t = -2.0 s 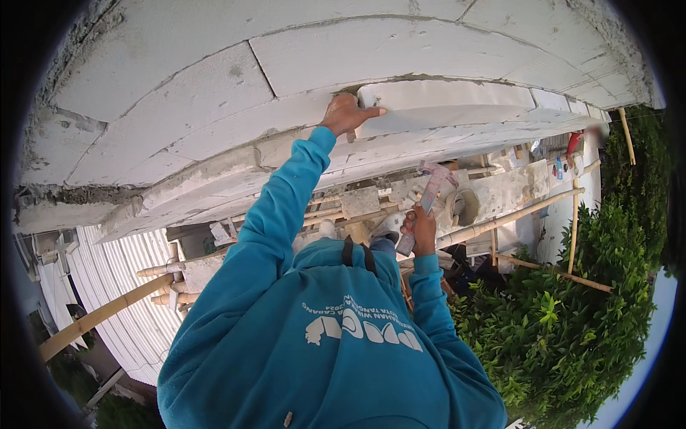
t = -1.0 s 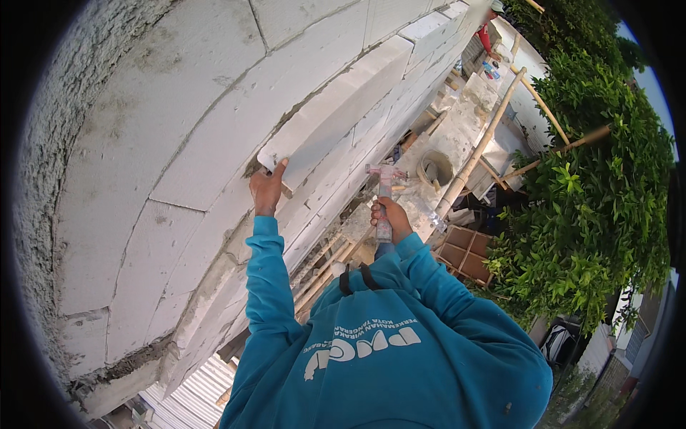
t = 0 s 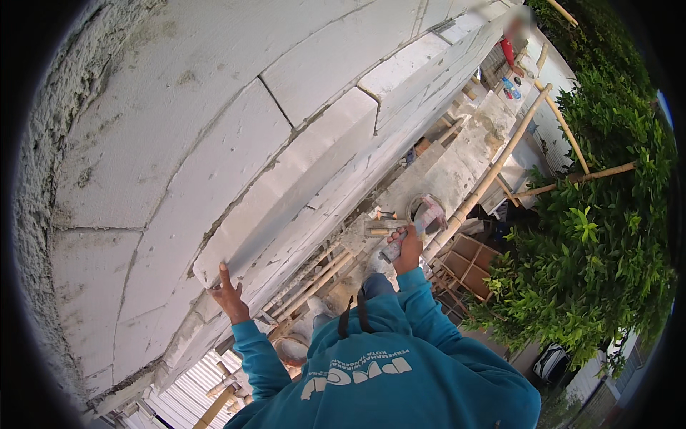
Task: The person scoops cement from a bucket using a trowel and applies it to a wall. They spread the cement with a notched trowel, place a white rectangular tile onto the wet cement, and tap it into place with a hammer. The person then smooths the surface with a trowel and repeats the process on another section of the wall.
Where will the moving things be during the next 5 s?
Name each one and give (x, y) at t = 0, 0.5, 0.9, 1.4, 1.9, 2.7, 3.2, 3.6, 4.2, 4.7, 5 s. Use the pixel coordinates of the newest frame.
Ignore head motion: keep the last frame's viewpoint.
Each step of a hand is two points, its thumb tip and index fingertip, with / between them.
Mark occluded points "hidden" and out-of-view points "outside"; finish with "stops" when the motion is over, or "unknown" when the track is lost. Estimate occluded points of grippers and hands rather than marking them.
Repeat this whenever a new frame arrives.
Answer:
claw hammer: (407, 233) (393, 179) (403, 262) (416, 254) (403, 246) hidden hidden (401, 245) stops
rectangular notched trowel: (378, 230) (378, 230) (378, 230) (378, 230) (378, 230) (387, 256) (392, 256) (393, 261) (407, 254) (432, 253) (432, 259)
left hand: (225, 265)/(210, 272) (216, 275)/(210, 280) (212, 281)/(203, 281) (191, 277)/(190, 282) (185, 284)/(192, 286) (197, 283)/(190, 287) (223, 277)/(217, 275) (248, 278)/(221, 283) (296, 343)/(297, 346) (284, 333)/(286, 337) (279, 346)/(290, 346)
right hand: (411, 223)/(404, 227) (375, 185)/(375, 189) (397, 278)/(405, 279) (407, 258)/(417, 262) (388, 245)/(394, 250) (392, 261)/(384, 258) (401, 260)/(393, 257) (396, 258)/(394, 263) (401, 248)/(401, 248) (429, 252)/(431, 251) (430, 261)/(432, 255)

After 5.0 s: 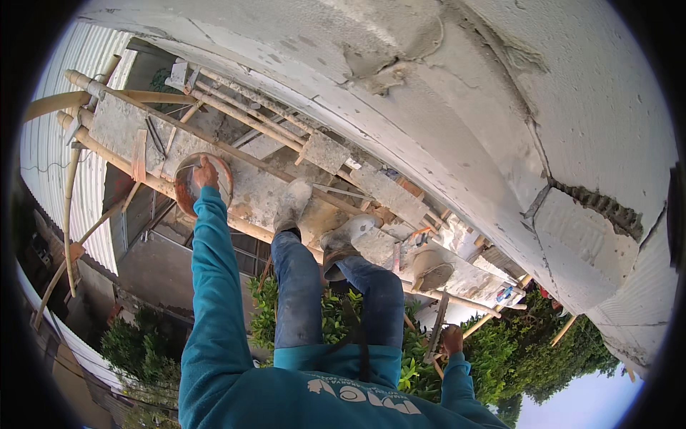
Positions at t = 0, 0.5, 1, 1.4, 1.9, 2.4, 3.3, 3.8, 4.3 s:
rectangular notched trowel: (437, 326) (430, 300) (416, 326) (394, 335) (340, 352) (341, 358) (384, 327) (368, 328) (395, 328)
small orange bucket: (203, 184) (229, 175) (387, 225) (460, 315) (436, 365) (394, 348) (434, 318) (423, 315) (432, 315)
left hand: (201, 153)/(206, 165) (208, 170)/(218, 176) (382, 235)/(357, 232) (451, 333)/(435, 315) (421, 391)/(416, 380) (408, 390)/(402, 379) (445, 344)/(442, 338) (441, 349)/(438, 345) (443, 336)/(439, 332)
right hand: (442, 330)/(446, 328) (427, 318)/(428, 315) (422, 334)/(432, 325) (403, 333)/(393, 324) (362, 341)/(344, 336) (355, 354)/(348, 346) (401, 324)/(396, 317) (383, 317)/(380, 313) (406, 324)/(401, 319)

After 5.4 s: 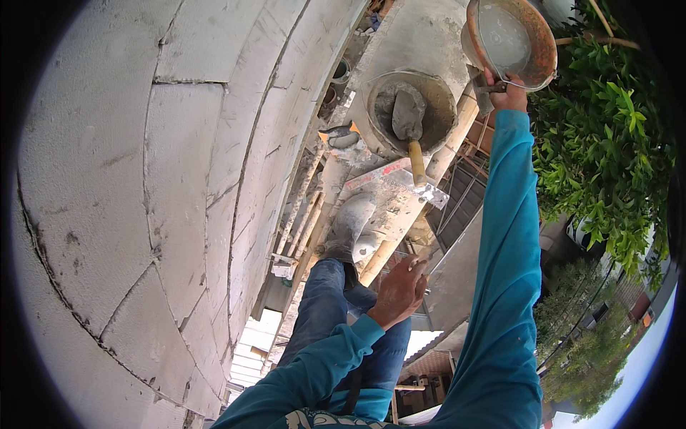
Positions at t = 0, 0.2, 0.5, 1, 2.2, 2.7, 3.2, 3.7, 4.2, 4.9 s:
rectangular notched trowel: (482, 91) (442, 63) (429, 58) (439, 73) (461, 32) (428, 51) (434, 11) hidden hidden hidden
small orange bucket: (510, 41) (470, 13) (444, 11) (442, 28) (445, 33) stops
gray cement bucket: (411, 113) (411, 113) (411, 113) (411, 113) (411, 113) (411, 113) (411, 113) (411, 113) (407, 114) (422, 195)
pointed trowel with wooden handle: (409, 122) (409, 122) (409, 122) (409, 122) (409, 122) (409, 122) (409, 122) (409, 122) (428, 109) (452, 196)
left hand: (427, 277)/(427, 263) (428, 275)/(428, 258) (422, 279)/(423, 258) (422, 274)/(421, 252) (428, 261)/(424, 249) (426, 258)/(422, 247) (430, 258)/(426, 245) (415, 242)/(408, 228) (380, 157)/(360, 158) (384, 208)/(373, 186)
right hand: (506, 70)/(500, 64) (475, 39)/(472, 35) (460, 35)/(458, 34) (465, 54)/(457, 60) (494, 31)/(505, 28) (459, 40)/(467, 37) (478, 25)/(502, 25) (415, 132)/(427, 135) (431, 143)/(438, 134) (454, 253)/(458, 228)

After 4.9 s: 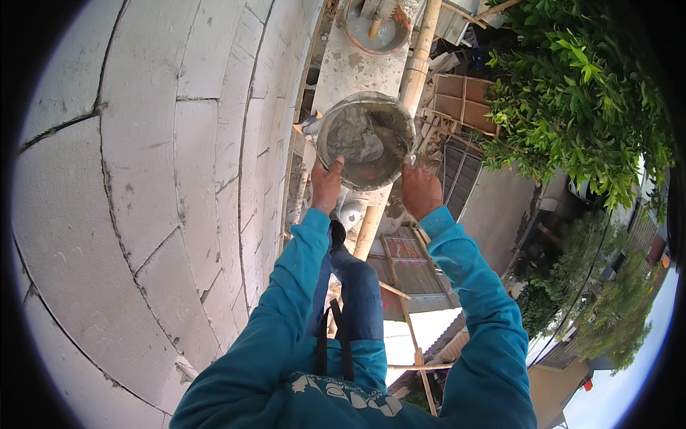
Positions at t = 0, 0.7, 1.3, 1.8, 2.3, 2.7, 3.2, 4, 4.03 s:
gray cement bucket: (366, 140) (387, 208) (394, 228) (416, 198) (411, 214) (412, 228) (437, 194) (397, 212) (397, 212)
pointed trowel with wooden handle: (390, 137) (439, 222) (446, 287) (401, 332) (469, 297) (390, 349) (442, 313) (435, 339) (448, 326)
left hand: (342, 157)/(333, 145) (330, 238)/(325, 209) (328, 254)/(326, 220) (355, 233)/(344, 191) (355, 257)/(339, 214) (355, 272)/(340, 229) (390, 236)/(378, 206) (336, 262)/(322, 223) (335, 264)/(321, 223)
right hand: (408, 184)/(408, 165) (438, 272)/(449, 239) (438, 306)/(445, 276) (431, 336)/(433, 310) (469, 305)/(475, 288) (427, 341)/(432, 303) (454, 307)/(461, 288) (451, 328)/(460, 296) (456, 324)/(464, 292)

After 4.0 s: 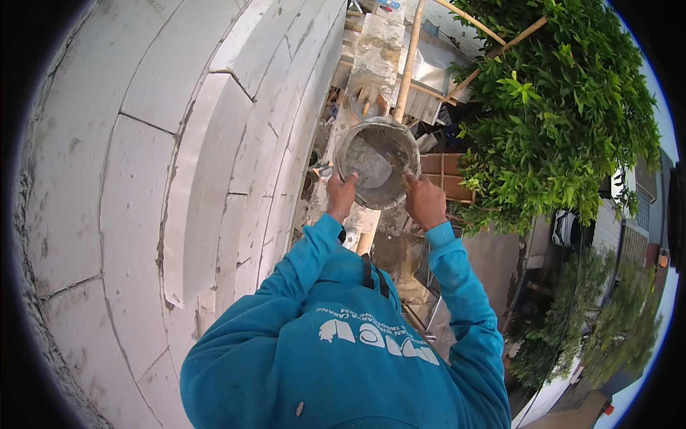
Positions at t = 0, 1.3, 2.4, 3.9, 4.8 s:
gray cement bucket: (377, 163) (384, 173) (382, 178) (329, 176) (280, 201)
pointed trowel with wooden handle: (391, 152) (397, 187) (376, 199) (335, 181) (310, 212)
left hand: (355, 175)/(348, 164) (362, 181)/(356, 168) (355, 183)/(351, 174) (307, 194)/(300, 186) (263, 225)/(254, 217)
right hand: (409, 196)/(406, 175) (409, 218)/(408, 207) (393, 233)/(394, 211) (363, 227)/(364, 208) (338, 252)/(344, 234)

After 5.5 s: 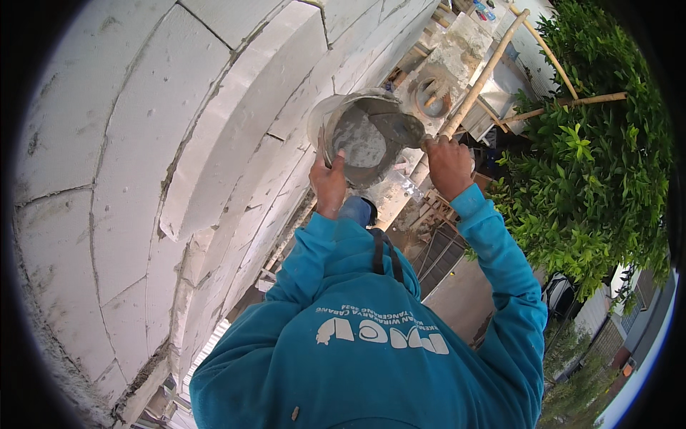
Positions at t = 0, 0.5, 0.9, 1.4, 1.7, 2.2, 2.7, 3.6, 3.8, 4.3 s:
gray cement bucket: (359, 137) (388, 114) (373, 97) (361, 75) (362, 77) (385, 69) (412, 46) (391, 35) (392, 43) (391, 62)
pointed trowel with wooden handle: (401, 130) (400, 136) (378, 106) (369, 38) outside (412, 17) (429, 59) outside outside outside
left hand: (341, 154)/(324, 135) (364, 130)/(347, 109) (349, 120)/(341, 113) (349, 101)/(345, 101) (356, 107)/(350, 106) (372, 94)/(363, 89) (398, 63)/(370, 48) (386, 58)/(376, 59) (387, 68)/(377, 68) (385, 87)/(375, 84)
right hand: (437, 159)/(434, 145) (432, 155)/(431, 138) (430, 128)/(429, 110) (435, 12)/(421, 4) outside (474, 9)/outside (467, 61)/(459, 51) outside outside outside

